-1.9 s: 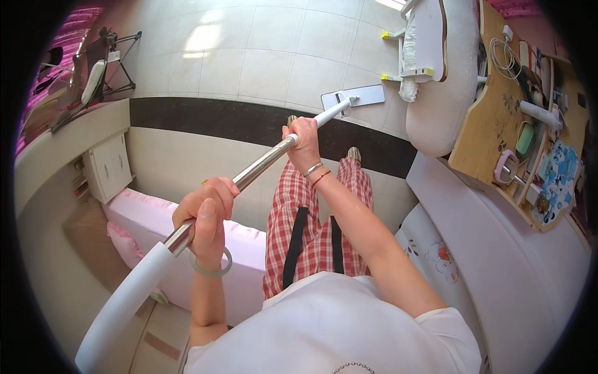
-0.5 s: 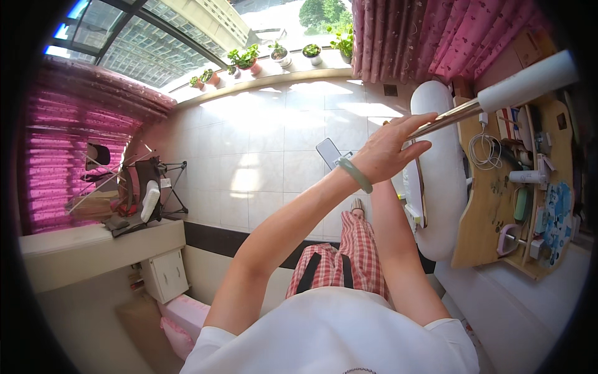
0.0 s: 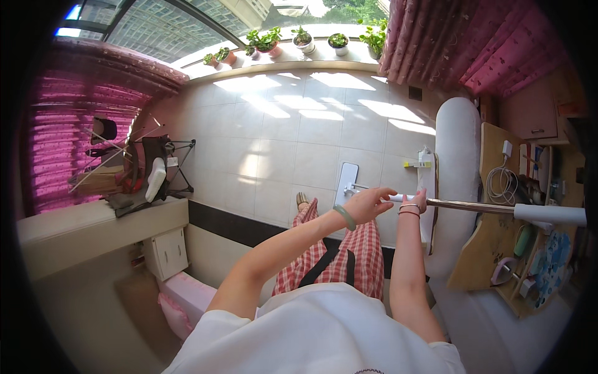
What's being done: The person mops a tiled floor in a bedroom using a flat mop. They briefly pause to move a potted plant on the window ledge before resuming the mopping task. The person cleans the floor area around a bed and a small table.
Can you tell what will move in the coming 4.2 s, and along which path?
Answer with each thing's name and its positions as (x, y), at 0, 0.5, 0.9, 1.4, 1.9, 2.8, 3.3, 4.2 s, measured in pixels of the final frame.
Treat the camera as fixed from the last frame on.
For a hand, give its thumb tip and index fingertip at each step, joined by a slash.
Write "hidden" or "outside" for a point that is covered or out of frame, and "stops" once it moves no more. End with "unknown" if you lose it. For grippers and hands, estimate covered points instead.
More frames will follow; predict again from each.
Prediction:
white flat mop with metal pole: (416, 200) (431, 208) (395, 211) stops
leafy plant in a large red pot: (267, 42) (267, 42) (267, 42) (267, 42) (267, 42) (271, 47) (271, 50) (274, 72)
left hand: (391, 204)/(394, 193) (318, 169)/(326, 169) (266, 128)/(271, 128) (250, 114)/(253, 113) (244, 75)/(249, 79) (265, 55)/(265, 55) (265, 60)/(265, 58) (269, 83)/(270, 85)
right hand: (426, 186)/(420, 191) (416, 198)/(413, 204) (274, 112)/(263, 118) (298, 113)/(307, 115) (288, 64)/(288, 68) (287, 50)/(288, 50) (285, 56)/(288, 56) (288, 81)/(290, 81)

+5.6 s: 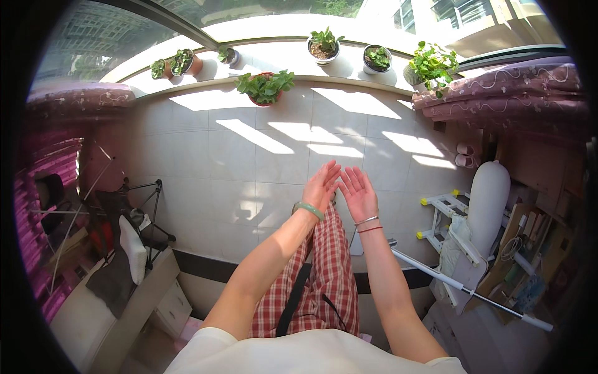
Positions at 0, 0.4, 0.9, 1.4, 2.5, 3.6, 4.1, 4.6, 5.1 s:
white flat mop with metal pole: (462, 287) (462, 287) (462, 287) (463, 283) (460, 351) (490, 291) (485, 307) (473, 356) outside
white folding lap table with yellow feet: (461, 254) (461, 254) (461, 254) (461, 254) (461, 254) (452, 253) (464, 268) (472, 291) (472, 291)
left hand: (324, 164)/(334, 162) (338, 206)/(339, 197) (406, 249)/(406, 240) (432, 290)/(429, 258) outside/(456, 372) (476, 272)/(477, 272) (476, 282)/(477, 275) outside outside
right hand: (367, 173)/(353, 167) (373, 217)/(362, 206) (420, 263)/(415, 253) (452, 272)/(456, 268) (408, 276)/(410, 272) (472, 265)/(473, 269) (472, 270)/(484, 269) (439, 280)/(442, 282) (440, 289)/(455, 281)

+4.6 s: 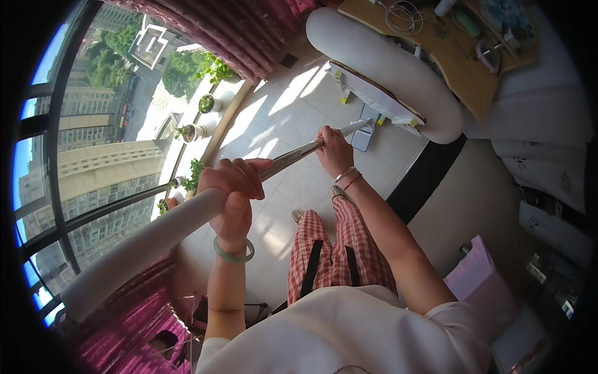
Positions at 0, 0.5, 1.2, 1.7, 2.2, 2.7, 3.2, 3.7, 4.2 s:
white flat mop with metal pole: (320, 143) (293, 176) (211, 239) (296, 140) (355, 60) (339, 50) (356, 43) (344, 55) (350, 50)
white folding lap table with yellow feet: (376, 94) (376, 94) (373, 94) (383, 92) (392, 94) (374, 84) (394, 80) (378, 86) (384, 77)
left hand: (237, 207)/(238, 185) (230, 216)/(230, 225) (209, 194)/(205, 207) (329, 126)/(331, 111) (361, 70)/(361, 72) (341, 58)/(342, 58) (353, 51)/(351, 46) (351, 61)/(335, 52) (357, 58)/(341, 50)
right hand: (317, 139)/(322, 137) (337, 140)/(330, 120) (385, 111)/(392, 91) (398, 104)/(403, 90) (397, 107)/(408, 106) (381, 103)/(383, 101) (401, 90)/(404, 89) (401, 118)/(401, 111) (413, 106)/(411, 101)

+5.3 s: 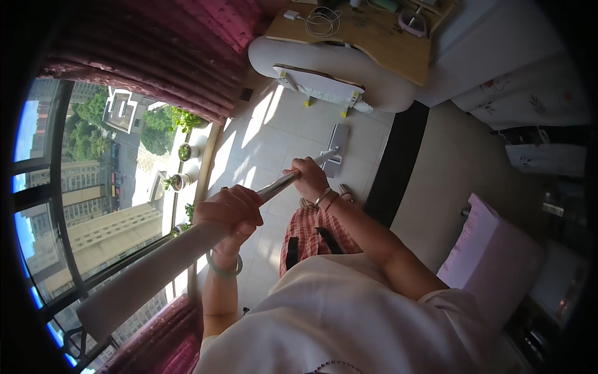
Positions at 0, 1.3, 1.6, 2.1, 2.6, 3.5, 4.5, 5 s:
white flat mop with metal pole: (296, 175) (280, 250) (261, 263) (300, 185) (278, 218) (274, 201) (272, 213) (214, 280)
left hand: (256, 228)/(240, 219) (228, 352)/(237, 353) outside/(233, 369) (298, 232)/(285, 235) (266, 276)/(263, 294) (263, 253)/(255, 266) (251, 265)/(245, 276) (201, 330)/(201, 339)
right hand: (285, 171)/(296, 173) (279, 235)/(288, 234) (266, 244)/(273, 241) (298, 175)/(307, 172) (281, 209)/(288, 207) (286, 187)/(291, 186) (288, 198)/(293, 197) (232, 270)/(236, 268)

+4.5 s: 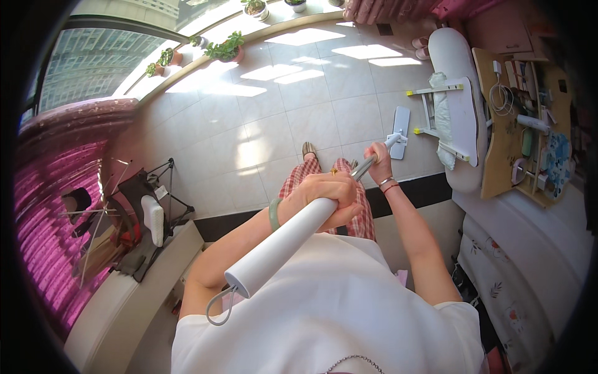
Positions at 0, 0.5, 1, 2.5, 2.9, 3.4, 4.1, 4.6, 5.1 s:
white flat mop with metal pole: (372, 160) (246, 147) (359, 145) (303, 122) (315, 96) (336, 54) (269, 229) (339, 105) (299, 202)
left hand: (355, 205)/(335, 207) (213, 235)/(191, 243) (331, 188)/(311, 190) (313, 225)/(292, 244) (346, 172)/(315, 185) (319, 80)/(309, 88) (257, 331)/(257, 338) (339, 164)/(331, 178) (290, 305)/(283, 315)
right hand: (363, 148)/(368, 153) (246, 142)/(251, 144) (358, 138)/(362, 142) (299, 141)/(303, 139) (311, 116)/(314, 115) (336, 61)/(342, 63) (286, 222)/(288, 217) (341, 104)/(349, 100) (310, 192)/(312, 189)

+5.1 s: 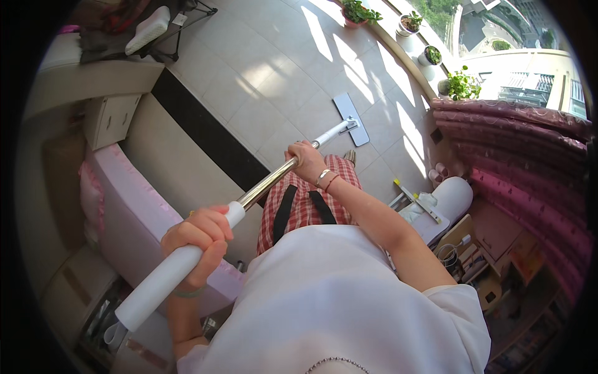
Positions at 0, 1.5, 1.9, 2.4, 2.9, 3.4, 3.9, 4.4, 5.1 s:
white flat mop with metal pole: (295, 162) (281, 214) (295, 226) (392, 204) (277, 218) (384, 204) (354, 202) (296, 206) (449, 162)
left hand: (228, 244)/(215, 249) (246, 316)/(235, 310) (265, 350)/(250, 337) (374, 270)/(363, 267) (250, 350)/(229, 338) (369, 300)/(353, 293) (323, 293)/(307, 294) (254, 327)/(232, 316) (467, 204)/(464, 193)
right hand: (289, 159)/(292, 159) (266, 184)/(281, 185) (283, 196)/(293, 196) (384, 179)/(388, 183) (255, 187)/(266, 189) (362, 177)/(365, 182) (336, 172)/(342, 178) (284, 183)/(292, 185) (435, 147)/(434, 154)

